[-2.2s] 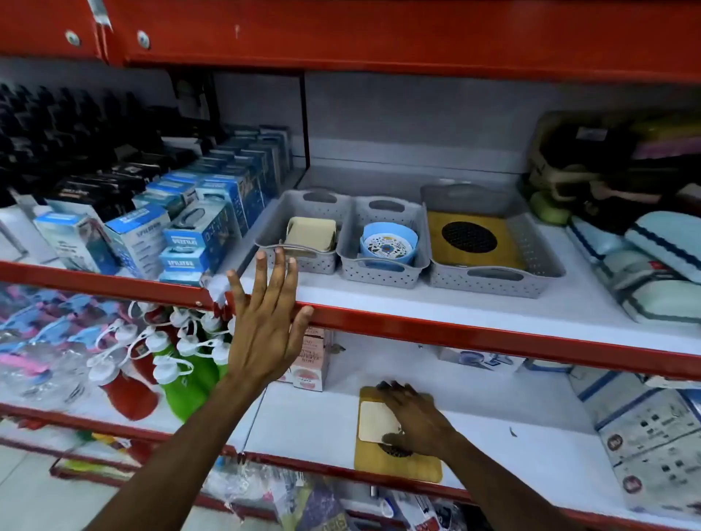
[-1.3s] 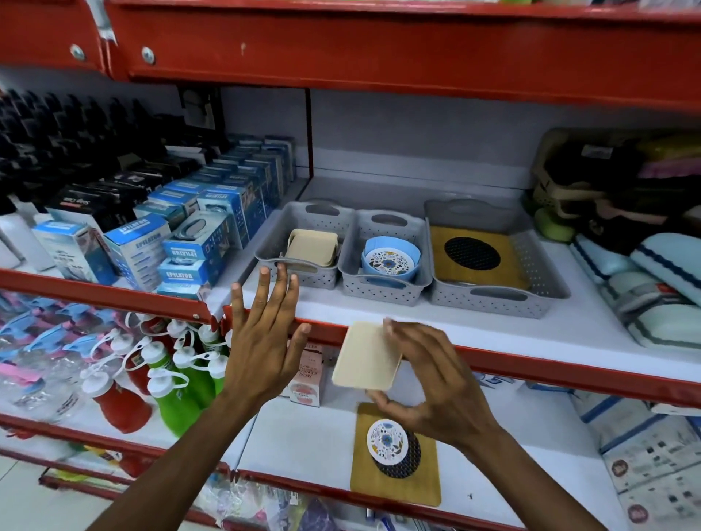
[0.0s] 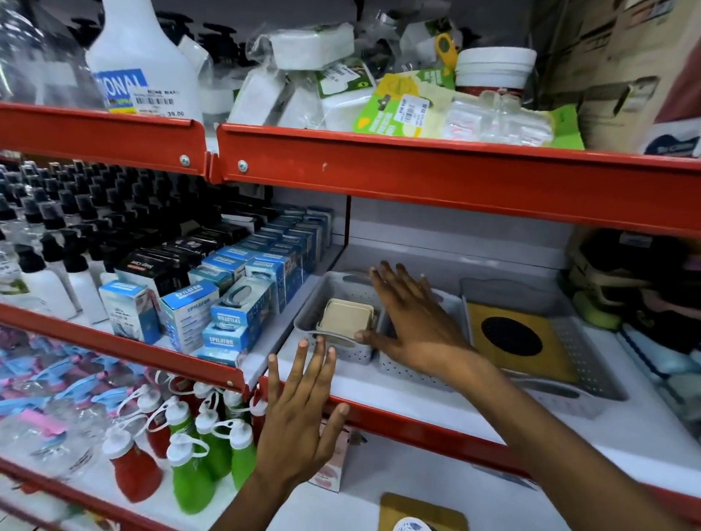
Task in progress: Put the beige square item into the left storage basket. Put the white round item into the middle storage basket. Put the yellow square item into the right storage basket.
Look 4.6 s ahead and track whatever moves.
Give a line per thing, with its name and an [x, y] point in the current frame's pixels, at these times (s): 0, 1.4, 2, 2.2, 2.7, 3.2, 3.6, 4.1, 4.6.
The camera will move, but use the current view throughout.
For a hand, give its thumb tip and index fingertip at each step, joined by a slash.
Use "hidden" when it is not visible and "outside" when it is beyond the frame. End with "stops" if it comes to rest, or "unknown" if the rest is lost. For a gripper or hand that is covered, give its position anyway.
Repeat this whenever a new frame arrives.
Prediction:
white round floral lid: [412, 526] [411, 520] [430, 395] [433, 378] [424, 334] stops
yellow square mat with black circle: [424, 515] [424, 515] [424, 515] [424, 515] [424, 515] [424, 515] [424, 515] outside outside
left hand: [343, 399]/[330, 348] [344, 398]/[328, 347] [344, 400]/[330, 350] [343, 402]/[330, 349] [345, 401]/[332, 349] [358, 415]/[338, 356] outside/[407, 504] outside/[384, 523] [384, 522]/[392, 503]
right hand: [357, 332]/[373, 263] outside/[414, 482] [418, 441]/[449, 362] [422, 418]/[451, 347] [418, 344]/[433, 322] [442, 372]/[455, 315] outside/[457, 511] outside outside

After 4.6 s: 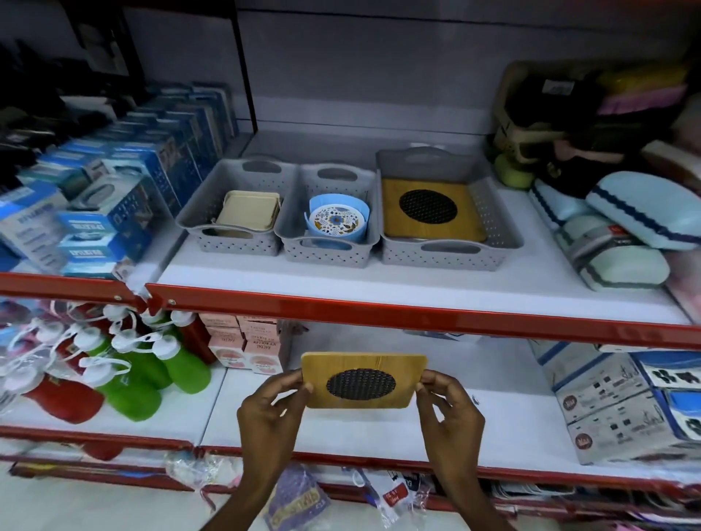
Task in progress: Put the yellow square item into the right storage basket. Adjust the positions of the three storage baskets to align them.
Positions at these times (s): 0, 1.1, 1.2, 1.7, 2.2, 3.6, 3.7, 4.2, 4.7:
yellow square mat with black circle: [361, 382] [429, 198] [447, 179] [443, 178] [437, 198] [429, 204] stops
small gray perforated basket: [330, 216] [330, 216] [330, 216] [330, 216] [330, 216] [330, 215] [327, 214] [331, 196] [322, 206]
left hand: [309, 388]/[311, 373] [352, 199]/[361, 198] [381, 182]/[386, 178] [400, 195]/[405, 191] [401, 222]/[407, 209] [311, 198]/[309, 223] [278, 189]/[304, 204] [216, 208]/[227, 225] [223, 234]/[255, 228]
right hand: [417, 385]/[421, 373] [501, 268]/[465, 231] [507, 263]/[477, 220] [477, 210]/[463, 205] [473, 223]/[465, 227] [350, 222]/[352, 235] [343, 216]/[328, 210] [250, 220]/[270, 232] [303, 243]/[313, 241]

